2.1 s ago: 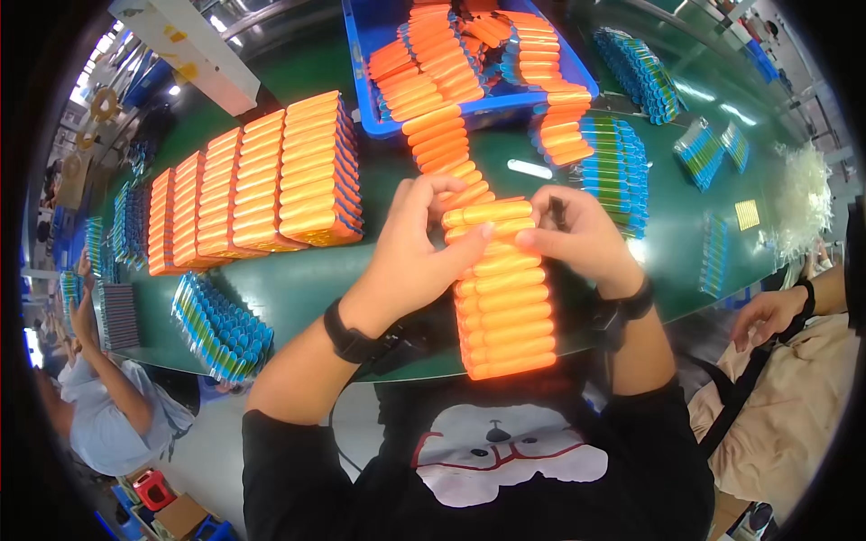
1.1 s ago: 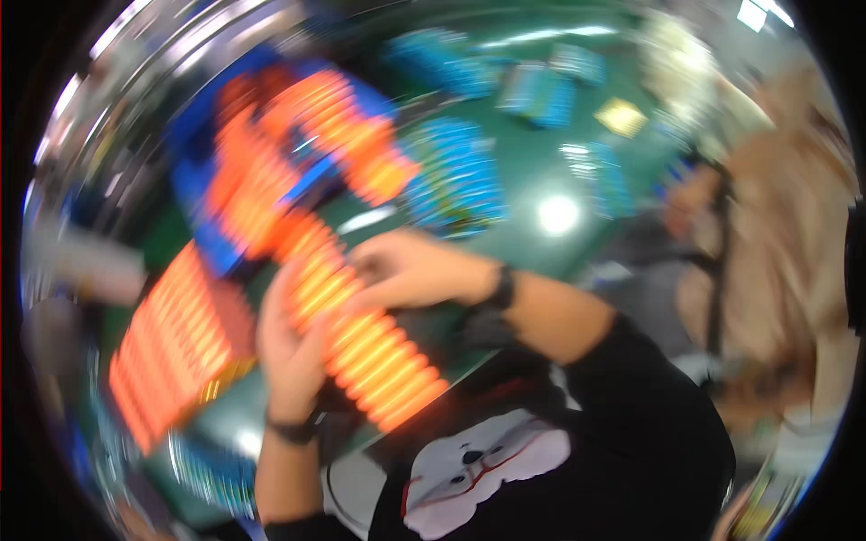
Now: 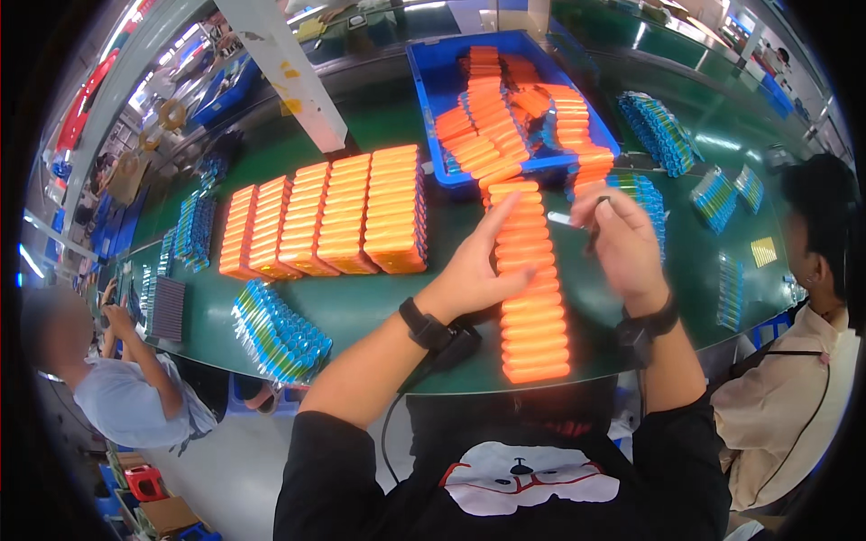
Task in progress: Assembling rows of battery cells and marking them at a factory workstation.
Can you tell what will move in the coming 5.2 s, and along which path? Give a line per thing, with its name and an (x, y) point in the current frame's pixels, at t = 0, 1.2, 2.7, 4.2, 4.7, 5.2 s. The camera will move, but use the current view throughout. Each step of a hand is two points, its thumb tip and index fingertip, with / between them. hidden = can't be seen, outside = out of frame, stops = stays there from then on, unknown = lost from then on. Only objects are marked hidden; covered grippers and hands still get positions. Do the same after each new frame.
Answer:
small dark cutting blade: (595, 225) (584, 212) (600, 335) (580, 220) (567, 223) (594, 268)
long chain of orange tubes: (517, 216) (515, 206) (519, 231) (510, 191) (513, 195) (547, 228)
left hand: (530, 273)/(516, 196) (531, 272)/(513, 188) (526, 272)/(516, 202) (522, 277)/(513, 186) (526, 274)/(510, 183) (547, 344)/(556, 227)
right hand: (600, 199)/(575, 207) (584, 205)/(572, 204) (589, 356)/(591, 364) (566, 223)/(564, 215) (554, 231)/(557, 228) (589, 272)/(575, 287)

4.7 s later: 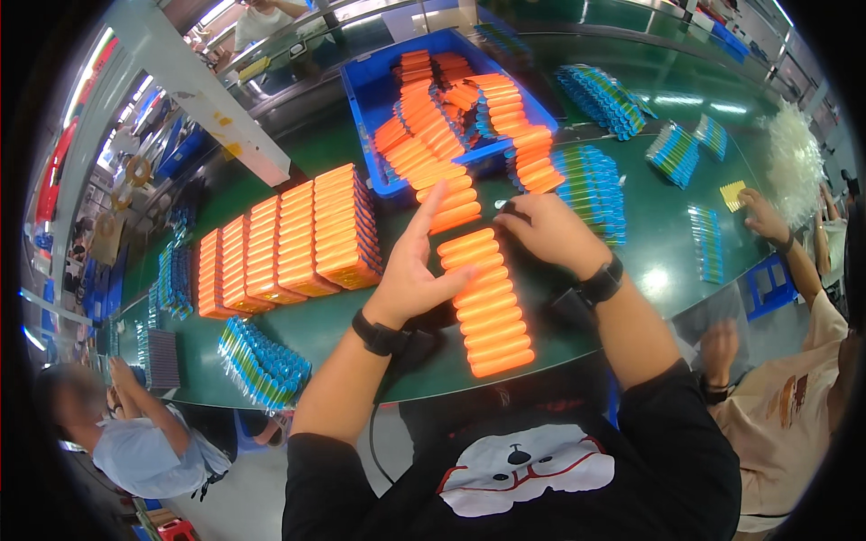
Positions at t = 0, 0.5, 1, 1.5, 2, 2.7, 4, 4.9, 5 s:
small dark cutting blade: (514, 211) (535, 251) (529, 329) (503, 227) (531, 194) (548, 338) (529, 234) (511, 214) (499, 230)
long chain of orange tubes: (448, 196) (477, 221) (463, 236) (448, 212) (442, 194) (469, 233) (480, 216) (450, 207) (448, 203)
left hand: (475, 270)/(444, 184) (504, 336)/(489, 219) (483, 272)/(470, 198) (486, 278)/(458, 199) (481, 274)/(446, 179) (478, 269)/(457, 194) (506, 335)/(494, 220) (484, 271)/(454, 198) (484, 273)/(452, 193)
right hand: (502, 222)/(506, 218) (529, 257)/(520, 274) (532, 344)/(530, 353) (487, 236)/(476, 226) (527, 191)/(515, 201) (548, 353)/(544, 359) (522, 235)/(512, 252) (500, 222)/(488, 219) (486, 237)/(473, 226)

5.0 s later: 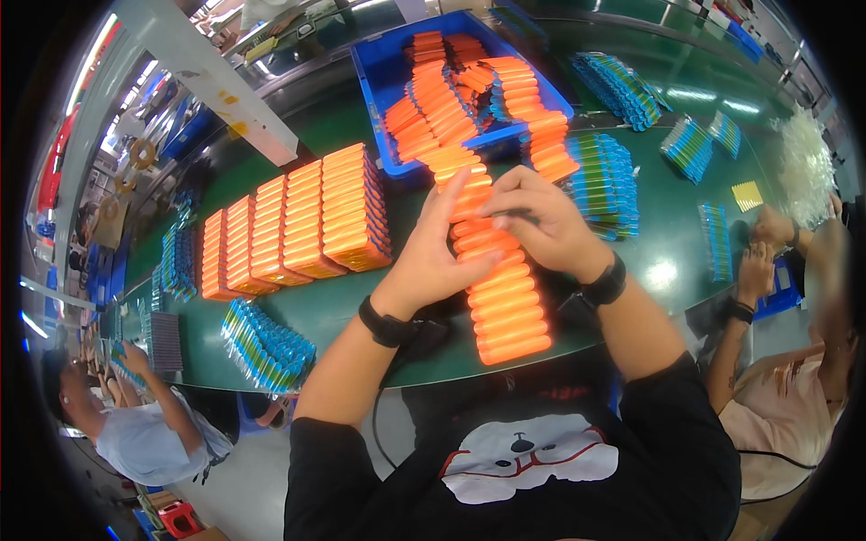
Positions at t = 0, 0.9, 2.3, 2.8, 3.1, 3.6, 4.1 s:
small dark cutting blade: (514, 214) (567, 300) (545, 176) (586, 234) (580, 267) (523, 291) (457, 317)
long chain of orange tubes: (463, 184) (475, 217) (455, 178) (439, 180) stops
stack of orange tube rows: (502, 293) (502, 293) (502, 293) (502, 293) (502, 293) (483, 291) (395, 322)
pile of blue-green tube rows: (267, 346) (267, 346) (267, 346) (267, 346) (267, 346) (244, 348) (216, 353)
left hand: (496, 257)/(466, 174) (480, 241)/(450, 163) (483, 219)/(465, 175) (385, 345)/(356, 314) (336, 361)/(293, 347) (295, 363)/(259, 353) (283, 371)/(242, 353)
right hand: (501, 220)/(487, 209) (560, 307)/(560, 316) (548, 160)/(534, 176) (601, 215)/(586, 229) (594, 245)/(581, 263) (553, 270)/(544, 290) (458, 307)/(448, 324)

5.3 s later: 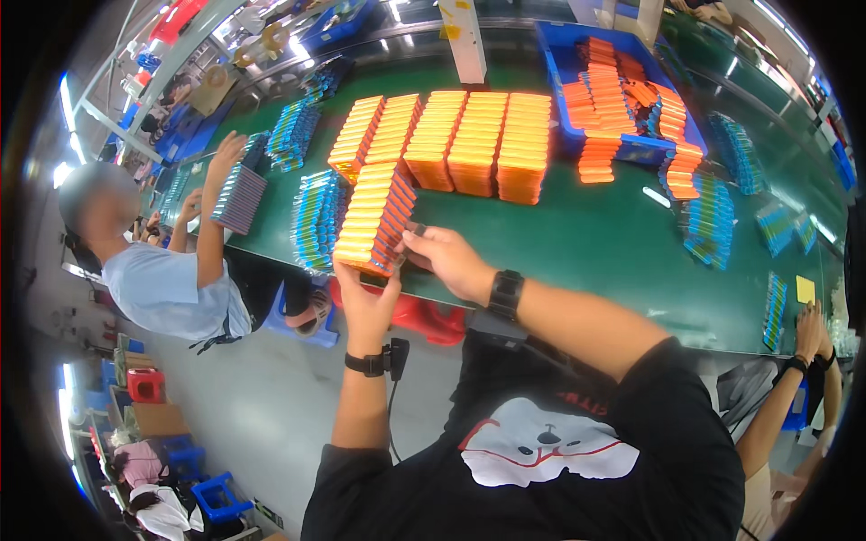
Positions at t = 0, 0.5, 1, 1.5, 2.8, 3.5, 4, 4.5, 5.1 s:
small dark cutting blade: (410, 237) (483, 271) (522, 272) (616, 229) hidden (654, 201) (642, 211) (658, 229) (658, 229)
short row of orange tubes: hidden hidden hidden (570, 268) (592, 287) (637, 267) stops
orange tube row with blue-green back: hidden hidden hidden (428, 256) (428, 256) (428, 256) (425, 256) (542, 331) (630, 289)
left hand: (397, 275)/(351, 242) (371, 239)/(360, 225) (347, 224)/(346, 214) (542, 317)/(536, 278) (593, 330)/(605, 310) (599, 349)/(618, 293) (422, 312)/(426, 281) (491, 327)/(491, 315) (560, 289)/(561, 292)
right hand: (407, 232)/(399, 249) (470, 263)/(460, 278) (502, 262)/(492, 281) (604, 219)/(591, 231) (633, 211)/(623, 224) (649, 188)/(636, 195) (635, 220)/(635, 209) (620, 335)/(599, 267) (658, 292)/(656, 269)

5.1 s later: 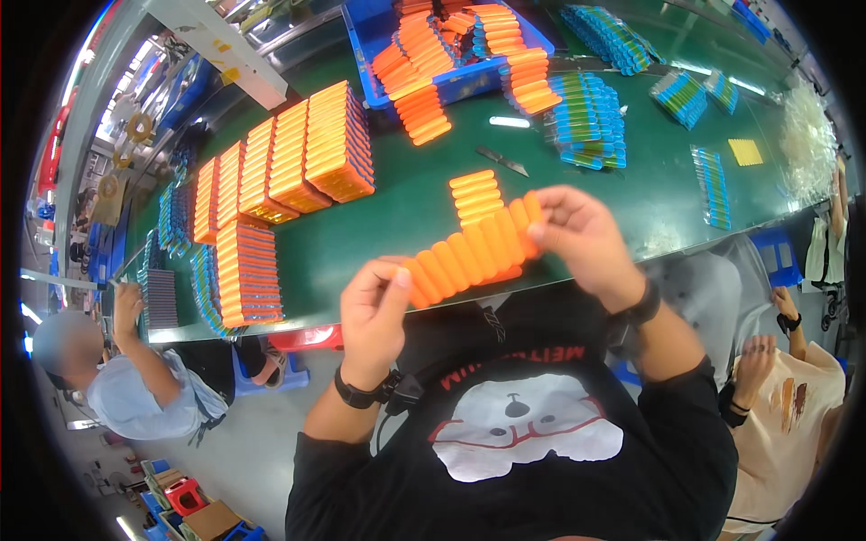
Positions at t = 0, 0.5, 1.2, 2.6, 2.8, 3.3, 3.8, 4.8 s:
small dark cutting blade: (503, 161) hidden hidden (486, 163) (488, 145) (492, 153) (506, 236) (478, 100)
long chain of orange tubes: (421, 112) (421, 112) (421, 112) (421, 112) (419, 111) (429, 116) (433, 142) (412, 138)
orange tube row with blue-green back: (472, 250) (487, 226) (489, 229) (463, 233) stops
left hand: (407, 277)/(411, 280) (497, 281)/(503, 291) (465, 264)/(458, 239) (446, 163)/(426, 133) (442, 149)/(423, 124) (434, 163)/(440, 143) (443, 166)/(419, 115) (419, 167)/(390, 107)
right hand: (529, 231)/(519, 205) (472, 179)/(465, 169) (468, 182)/(467, 168) (496, 169)/(493, 148) (490, 162)/(481, 148) (489, 150)/(489, 157) (510, 249)/(509, 250) (478, 91)/(475, 98)

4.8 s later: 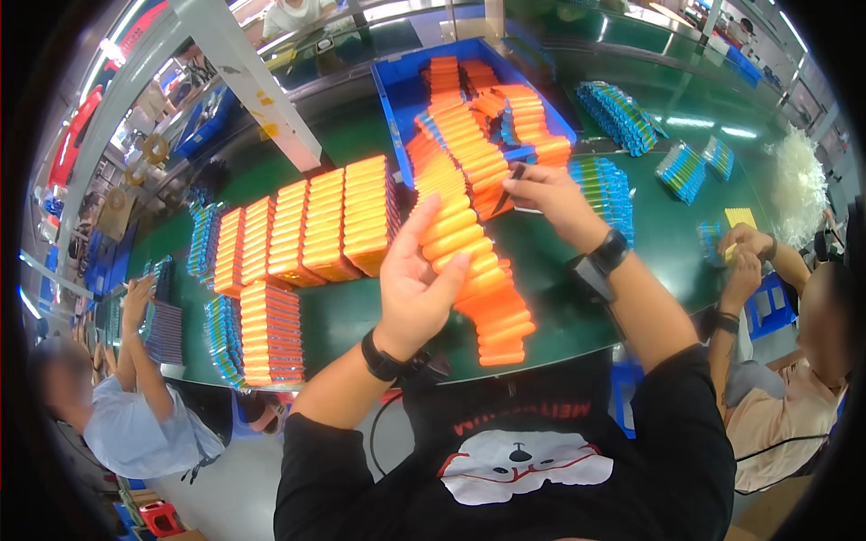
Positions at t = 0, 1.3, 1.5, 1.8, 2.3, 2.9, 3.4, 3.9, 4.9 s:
small dark cutting blade: (509, 189) (541, 207) (569, 255) (536, 336) (524, 338) (529, 259) (510, 253) (524, 238) (526, 329)
long chain of orange tubes: (455, 230) (470, 240) (473, 240) (480, 256) (485, 250) (480, 242) (472, 216) (470, 216) (473, 246)
left hand: (463, 260)/(436, 197) (492, 278)/(466, 221) (487, 280)/(459, 214) (489, 282)/(459, 203) (486, 286)/(478, 225) (489, 282)/(477, 224) (493, 282)/(476, 222) (492, 282)/(474, 218) (484, 276)/(468, 215)
right hand: (509, 180)/(504, 185) (551, 167)/(538, 193) (563, 238)/(549, 273) (535, 343)/(533, 358) (506, 333)/(512, 357) (522, 255)/(510, 272) (500, 259)/(490, 253) (519, 243)/(516, 240) (520, 337)/(525, 348)

